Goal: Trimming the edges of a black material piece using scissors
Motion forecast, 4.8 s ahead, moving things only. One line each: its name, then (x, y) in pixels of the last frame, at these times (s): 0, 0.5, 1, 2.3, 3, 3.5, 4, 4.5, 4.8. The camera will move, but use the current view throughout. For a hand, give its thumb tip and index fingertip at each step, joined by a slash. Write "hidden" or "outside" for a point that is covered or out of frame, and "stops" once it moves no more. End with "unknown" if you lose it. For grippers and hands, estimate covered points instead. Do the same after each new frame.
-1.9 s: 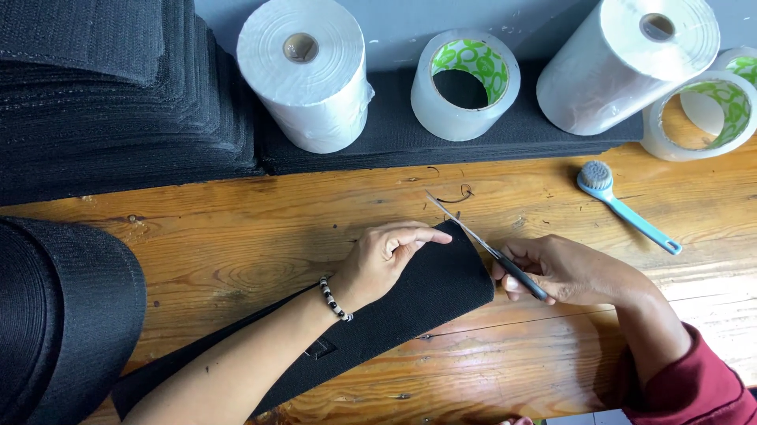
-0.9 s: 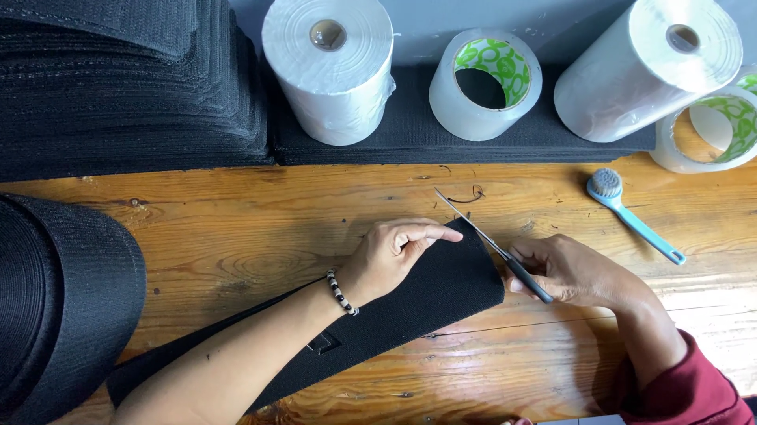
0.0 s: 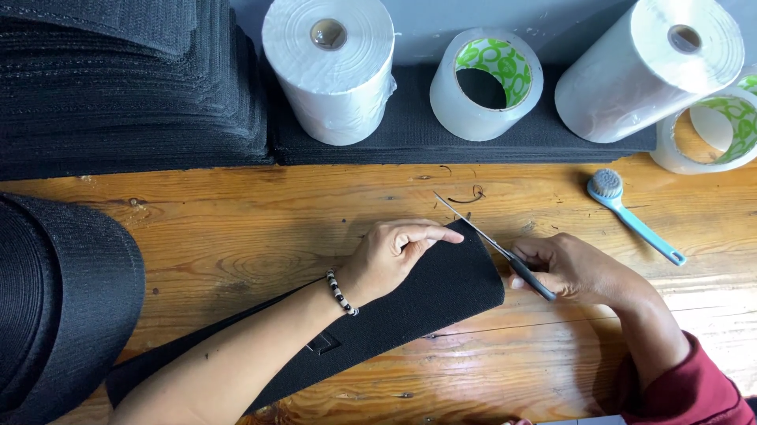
black fabric strip with embossed logo: (324, 338) (323, 338) (322, 339) (328, 339) (337, 350) (337, 344) stops
black-handled scissors: (502, 250) (501, 250) (501, 250) (517, 206) (514, 225) (497, 222) (503, 226) (508, 243) (508, 243)
left hand: (438, 235)/(460, 238) (436, 239)/(460, 239) (435, 239)/(460, 239) (438, 244)/(462, 246) (441, 254)/(467, 258) (448, 246)/(469, 252) (444, 247)/(468, 244) (439, 250)/(471, 245) (433, 247)/(471, 247)
right hand: (506, 283)/(533, 277) (507, 280)/(536, 270) (509, 280)/(537, 273) (539, 229)/(537, 202) (533, 250)/(527, 233) (477, 254)/(487, 229) (508, 265)/(514, 243) (525, 284)/(529, 252) (533, 266)/(533, 248)

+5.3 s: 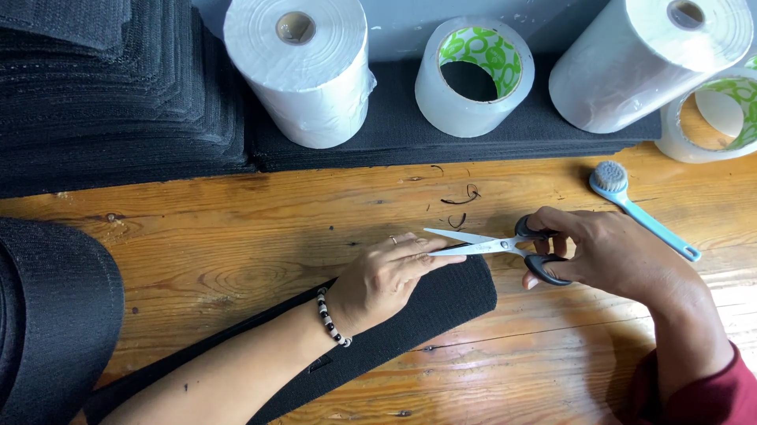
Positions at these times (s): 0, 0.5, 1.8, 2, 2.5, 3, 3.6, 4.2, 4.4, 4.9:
black-handled scissors: (507, 244) (509, 246) (522, 228) (526, 230) (508, 262) (504, 264) (505, 267) (504, 264) stops
right hand: (535, 268)/(536, 246) (534, 267)/(538, 251) (542, 258)/(548, 257) (538, 258)/(540, 258) (517, 306)/(526, 300) (514, 312)/(527, 287) (520, 317)/(533, 300) (523, 310)/(529, 300) (508, 312)/(533, 288) (506, 309)/(541, 287)

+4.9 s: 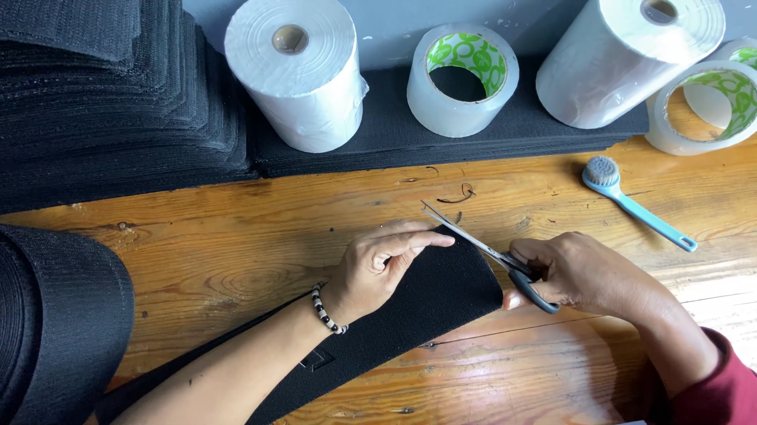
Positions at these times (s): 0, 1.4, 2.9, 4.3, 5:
black fabric strip with embossed logo: (317, 354) (324, 361) (317, 354) (425, 259) (398, 310)
black-handled scissors: (497, 255) (528, 203) (521, 205) stops
left hand: (424, 246)/(448, 238) (423, 243)/(441, 237) (426, 244)/(431, 224) (308, 285)/(316, 268) (413, 291)/(366, 278)
right hand: (503, 303)/(536, 281) (558, 235)/(577, 197) (448, 265)/(460, 270) (602, 188)/(587, 185) (564, 207)/(558, 215)

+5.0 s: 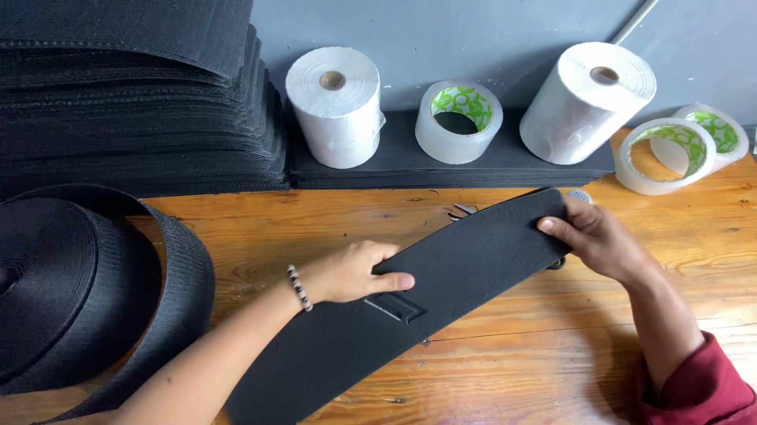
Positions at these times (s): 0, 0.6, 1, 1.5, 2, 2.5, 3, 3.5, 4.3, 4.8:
black fabric strip with embossed logo: (399, 302) (401, 245) (431, 203) (402, 227) (413, 225) (390, 237) (382, 227) (400, 220) stops
left hand: (413, 281)/(374, 271) (427, 188)/(405, 206) (406, 137)/(401, 165) (312, 214)/(315, 191) (278, 219)/(269, 219) (267, 231)/(260, 235) (238, 226)/(230, 233) (247, 226)/(229, 239) (246, 221)/(229, 223) (236, 211)/(227, 218)
right hand: (543, 223)/(539, 231) (541, 235)/(507, 205) (435, 311)/(438, 303) (505, 270)/(515, 269) (555, 258)/(546, 249) (533, 263)/(554, 262) (544, 253)/(544, 239) (564, 228)/(570, 236) (574, 224)/(578, 228) (575, 230)/(580, 233)

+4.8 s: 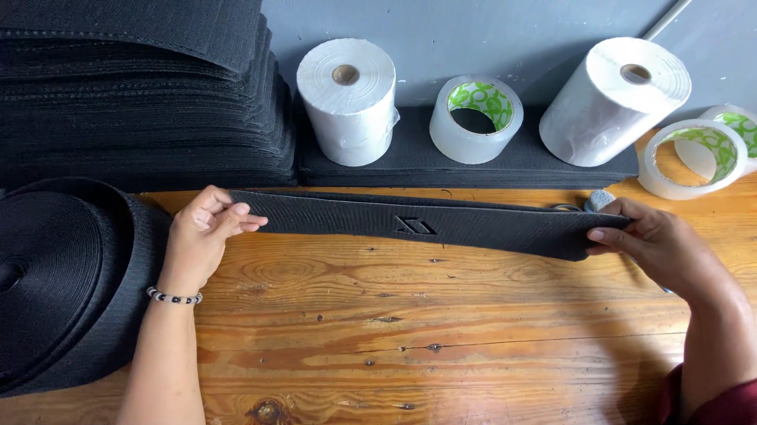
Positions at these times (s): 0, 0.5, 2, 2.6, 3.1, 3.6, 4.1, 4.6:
black fabric strip with embossed logo: (418, 222) (410, 220) (431, 230) (431, 257) (391, 323) (339, 352) (337, 342) (333, 334)
left hand: (245, 206)/(235, 214) (239, 199)/(233, 209) (257, 225)/(253, 233) (252, 243)/(258, 223) (354, 266)/(356, 242) (437, 284)/(399, 295) (418, 269)/(377, 282) (407, 262)/(390, 257)
right hand: (595, 234)/(601, 237) (592, 233)/(597, 233) (613, 226)/(611, 221) (596, 241)/(600, 246) (547, 268)/(548, 267) (488, 270)/(503, 270) (469, 274)/(485, 289) (472, 265)/(489, 281)

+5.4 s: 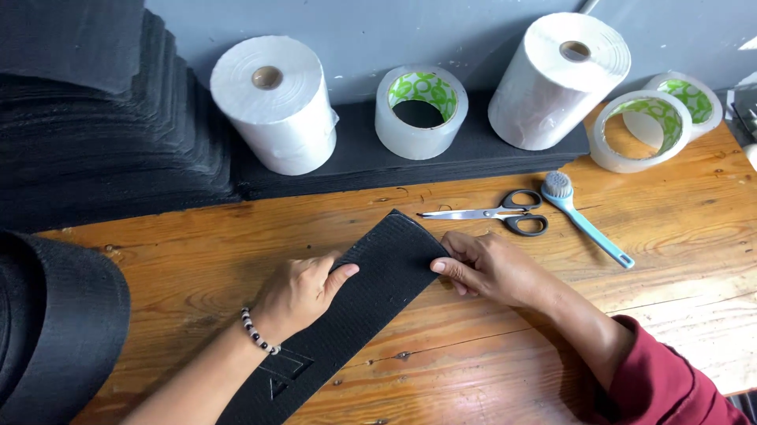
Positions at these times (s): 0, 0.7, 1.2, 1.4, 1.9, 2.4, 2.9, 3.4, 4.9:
black fabric strip with embossed logo: (291, 364) (290, 358) (287, 355) (287, 357) (286, 360) (276, 370) (272, 367) (267, 355) (263, 358)
black-handled scissors: (493, 214) (493, 214) (493, 214) (493, 214) (493, 214) (492, 212) (473, 214) (478, 216) (442, 254)
left hand: (352, 270)/(341, 262) (354, 268)/(344, 262) (357, 275)/(343, 261) (356, 277)/(343, 264) (358, 281)/(344, 266) (345, 290)/(334, 265) (342, 287)/(327, 270) (325, 272)/(309, 251) (321, 272)/(304, 251)
right hand: (435, 262)/(454, 273) (436, 262)/(442, 275) (436, 261)/(442, 273) (437, 261)/(440, 271) (455, 241)/(451, 242) (521, 220)/(522, 201) (508, 229)/(512, 211) (512, 234)/(512, 215) (461, 297)/(459, 269)

